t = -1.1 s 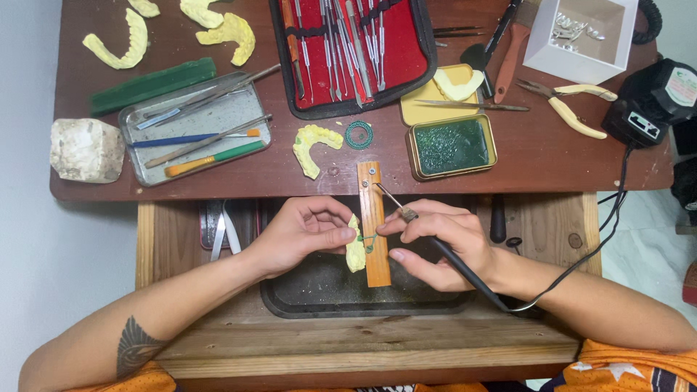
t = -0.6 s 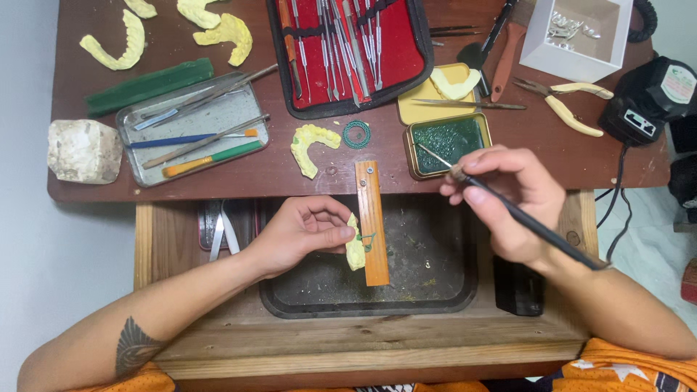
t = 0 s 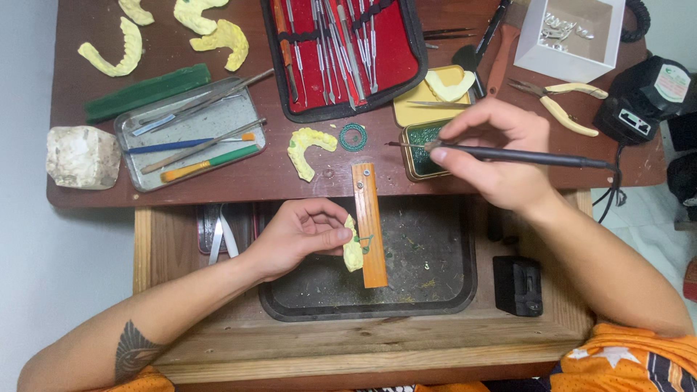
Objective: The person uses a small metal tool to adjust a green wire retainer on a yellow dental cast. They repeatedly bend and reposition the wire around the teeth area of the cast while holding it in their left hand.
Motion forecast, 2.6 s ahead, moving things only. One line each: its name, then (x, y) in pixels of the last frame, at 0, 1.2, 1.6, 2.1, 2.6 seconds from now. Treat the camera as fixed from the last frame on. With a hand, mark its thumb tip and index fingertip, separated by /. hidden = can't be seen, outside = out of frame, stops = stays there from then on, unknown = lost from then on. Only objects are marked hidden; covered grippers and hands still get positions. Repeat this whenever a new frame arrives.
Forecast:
black electric wax pen with metal tip: (506, 155) (446, 168) stops
right hand: (434, 148)/(446, 136) (392, 153)/(394, 155) stops

